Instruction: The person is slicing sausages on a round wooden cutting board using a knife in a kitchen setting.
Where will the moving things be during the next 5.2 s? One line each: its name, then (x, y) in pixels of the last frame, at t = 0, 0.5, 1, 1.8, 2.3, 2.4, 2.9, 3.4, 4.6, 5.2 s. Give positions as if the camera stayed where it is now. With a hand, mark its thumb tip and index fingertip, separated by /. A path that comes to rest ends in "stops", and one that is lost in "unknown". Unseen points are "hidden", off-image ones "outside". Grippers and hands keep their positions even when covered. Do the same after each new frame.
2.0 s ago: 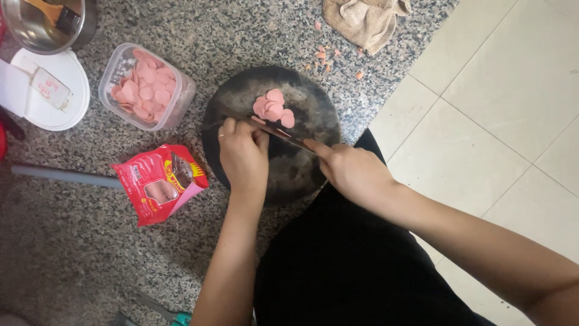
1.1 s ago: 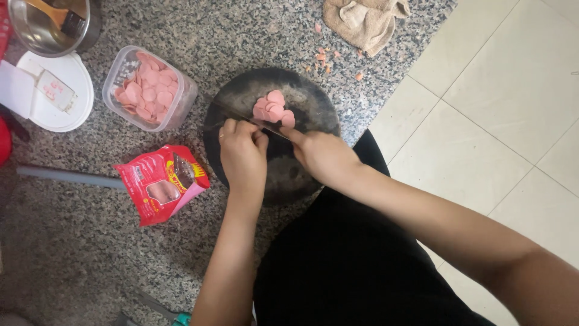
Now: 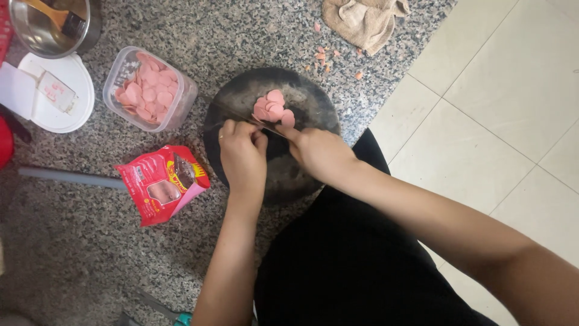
long dark-bladed knife: (259, 123) (284, 138) (251, 122) (276, 133) (252, 124) (262, 126) (288, 140) (250, 122) (253, 123) (269, 123)
right hand: (291, 145)/(280, 128) (317, 162)/(304, 138) (285, 143)/(274, 128) (308, 157)/(295, 135) (284, 146)/(276, 128) (294, 151)/(285, 132) (322, 165)/(309, 141) (283, 145)/(275, 127) (283, 144)/(273, 125) (300, 141)/(292, 128)

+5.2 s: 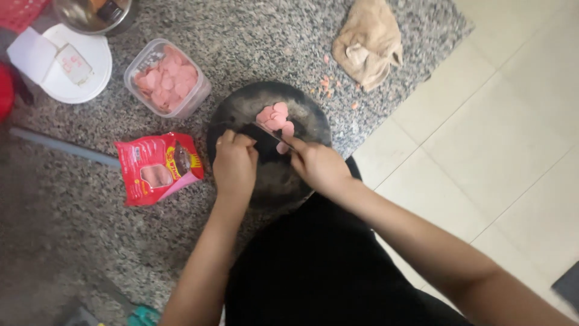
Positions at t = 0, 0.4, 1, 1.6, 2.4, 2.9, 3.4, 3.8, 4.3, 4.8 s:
long dark-bladed knife: (266, 135) (276, 147) (296, 119) (307, 101) (302, 101) (302, 101) (303, 97) stops
larger bunch of pink sausage slices: (276, 118) (276, 118) (276, 118) (276, 118) (284, 127) (277, 115) (285, 113) (180, 71) hidden hidden
left hand: (248, 147)/(249, 143) (266, 144)/(247, 135) (255, 131)/(248, 135) (284, 155)/(271, 144) (291, 138)/(284, 123) (279, 128)/(275, 96) (283, 119)/(280, 118) (194, 75)/(189, 74) (167, 61)/(156, 47) (178, 73)/(180, 72)
right hand: (292, 156)/(286, 144) (300, 168)/(290, 141) (320, 148)/(320, 127) (320, 126)/(330, 126) (317, 127)/(327, 127) (317, 126)/(328, 126) (319, 126)/(329, 125) stops

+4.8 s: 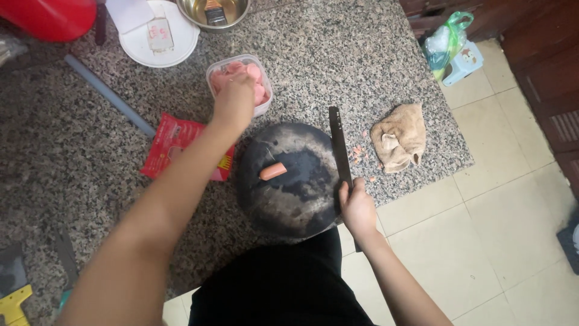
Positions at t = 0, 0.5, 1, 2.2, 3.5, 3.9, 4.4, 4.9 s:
long dark-bladed knife: (341, 156) (339, 156) (335, 149) (317, 182) (306, 166) (315, 186) (306, 166) (308, 171)
pink sausage piece: (273, 171) (281, 169) (310, 161) (313, 163) stops
left hand: (252, 88)/(252, 88) (277, 175)/(274, 166) (303, 161)/(300, 162) (300, 165)/(295, 166) stops
right hand: (344, 185)/(352, 188) (342, 185)/(351, 188) (340, 183)/(344, 176) (327, 221)/(329, 197) (314, 197)/(315, 176) (326, 219)/(326, 198) (315, 197)/(315, 178) (318, 202)/(318, 182)

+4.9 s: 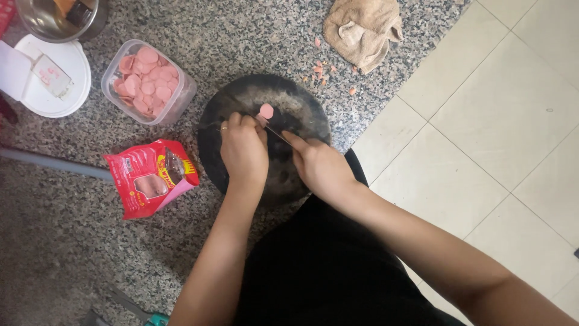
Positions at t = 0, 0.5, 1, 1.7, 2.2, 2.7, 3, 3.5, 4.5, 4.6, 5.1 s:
long dark-bladed knife: (269, 128) (278, 135) (253, 115) (278, 135) (253, 116) (279, 137) (268, 129) (264, 127) (252, 119) (257, 122) (282, 140)
right hand: (295, 154)/(286, 133) (306, 162)/(297, 140) (283, 141)/(274, 122) (306, 162)/(297, 139) (282, 142)/(272, 121) (308, 165)/(299, 142) (295, 155)/(285, 134) (291, 154)/(281, 133) (281, 146)/(272, 127) (286, 149)/(276, 129) (312, 168)/(301, 146)

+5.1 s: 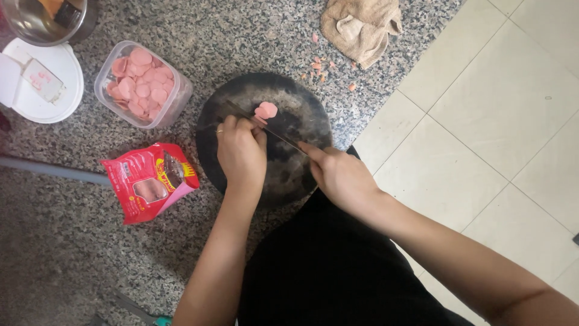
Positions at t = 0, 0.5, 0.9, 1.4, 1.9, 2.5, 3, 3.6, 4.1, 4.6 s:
long dark-bladed knife: (282, 138) (251, 117) (269, 131) (270, 132) (251, 119) (273, 135) (252, 122) (251, 120) (280, 137) (293, 88)
left hand: (258, 128)/(253, 130) (257, 131)/(253, 128) (257, 129)/(251, 131) (257, 132)/(252, 130) (256, 131)/(253, 131) (258, 129)/(251, 133) (255, 132)/(251, 131) (255, 133)/(252, 134) (261, 131)/(251, 126) (272, 116)/(252, 96)
right hand: (313, 166)/(302, 143) (281, 143)/(271, 124) (297, 158)/(286, 135) (301, 157)/(289, 136) (280, 141)/(270, 125) (303, 161)/(292, 140) (282, 144)/(271, 128) (279, 143)/(269, 125) (297, 157)/(304, 141) (313, 118)/(325, 113)

